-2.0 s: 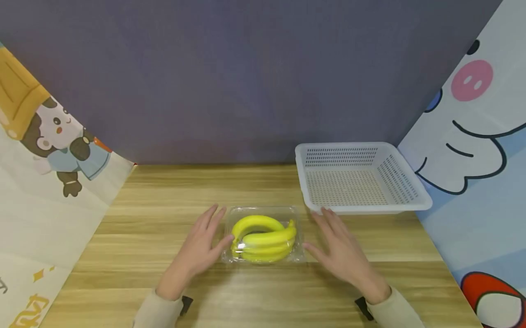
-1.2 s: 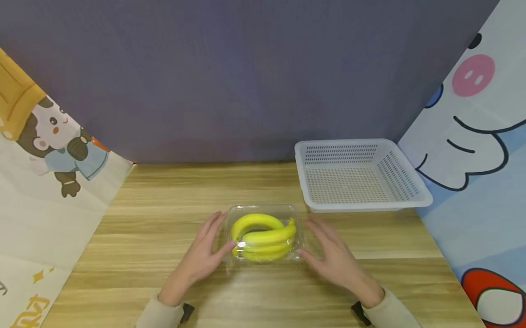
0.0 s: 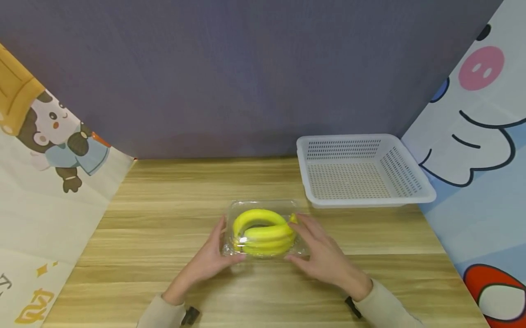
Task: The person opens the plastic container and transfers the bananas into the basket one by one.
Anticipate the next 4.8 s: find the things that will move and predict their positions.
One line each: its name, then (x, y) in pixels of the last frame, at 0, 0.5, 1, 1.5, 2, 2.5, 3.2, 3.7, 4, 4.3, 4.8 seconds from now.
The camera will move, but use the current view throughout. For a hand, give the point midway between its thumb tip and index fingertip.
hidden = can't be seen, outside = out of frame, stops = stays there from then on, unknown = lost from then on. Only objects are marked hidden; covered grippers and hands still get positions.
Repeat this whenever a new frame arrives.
right hand: (289, 242) (284, 244) (281, 244) (281, 244) (282, 243) (283, 241) (286, 239) (286, 237) (286, 238) (287, 238) (285, 232)

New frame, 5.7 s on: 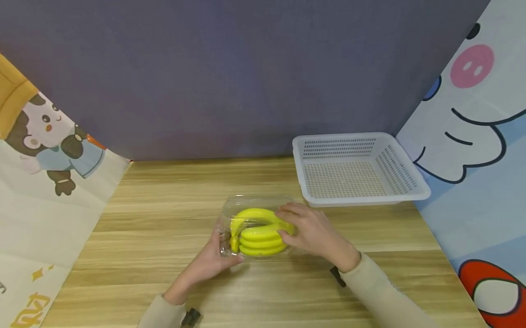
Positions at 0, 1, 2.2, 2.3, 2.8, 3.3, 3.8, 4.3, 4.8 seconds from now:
clear plastic clamshell container: (261, 226) (262, 225) (262, 222) (262, 223) (262, 221) (262, 219) (262, 216) (262, 214) (262, 212)
right hand: (280, 225) (283, 212) (288, 194) (289, 193) (289, 188) (290, 183) (291, 178) (293, 174) (299, 169)

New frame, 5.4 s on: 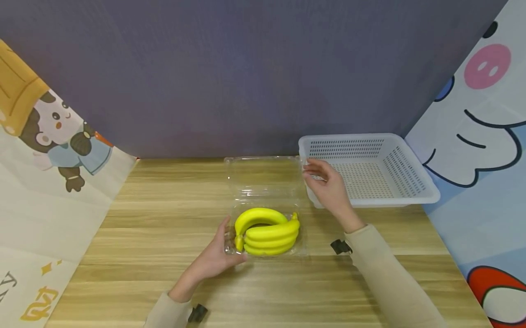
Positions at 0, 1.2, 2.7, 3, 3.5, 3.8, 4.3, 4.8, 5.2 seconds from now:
right hand: (308, 168) (303, 179) (294, 203) (291, 208) (287, 217) (284, 221) (281, 228) (277, 233) (276, 235)

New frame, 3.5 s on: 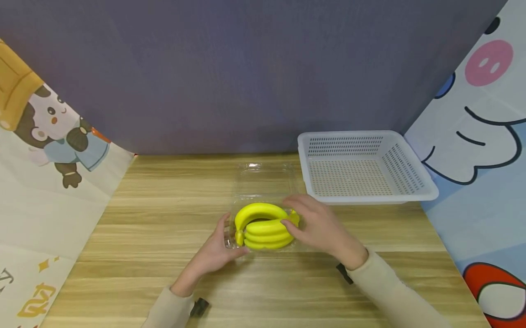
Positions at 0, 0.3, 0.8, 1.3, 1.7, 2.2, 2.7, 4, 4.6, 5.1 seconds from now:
bunch of three yellow bananas: (270, 234) (270, 234) (270, 234) (270, 234) (270, 234) (271, 235) (271, 234) (269, 228) (269, 224) (270, 220)
right hand: (284, 214) (281, 218) (278, 225) (275, 230) (274, 232) (273, 234) (274, 233) (275, 227) (276, 223) (277, 217)

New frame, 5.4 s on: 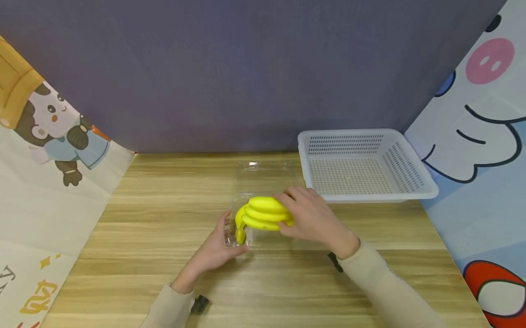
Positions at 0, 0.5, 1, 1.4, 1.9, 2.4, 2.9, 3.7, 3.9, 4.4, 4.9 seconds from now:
bunch of three yellow bananas: (270, 214) (274, 206) (277, 199) (280, 192) (288, 184) (298, 175) (313, 169) (335, 155) (341, 152) (350, 150) (361, 147)
right hand: (279, 211) (284, 204) (289, 196) (292, 191) (300, 183) (313, 174) (328, 168) (352, 155) (357, 153) (366, 150) (376, 148)

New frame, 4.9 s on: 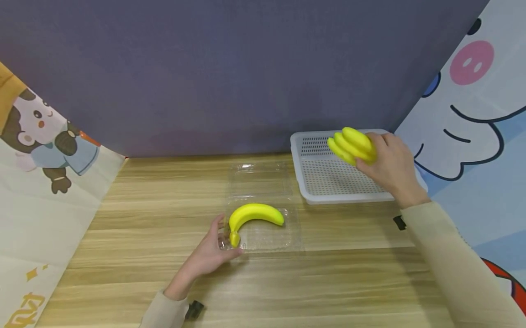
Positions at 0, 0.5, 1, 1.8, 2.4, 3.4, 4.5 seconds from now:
bunch of three yellow bananas: (353, 148) (357, 148) (353, 153) (354, 164) stops
right hand: (367, 148) (370, 150) (370, 154) (365, 163) (358, 166) (359, 160) (342, 161)

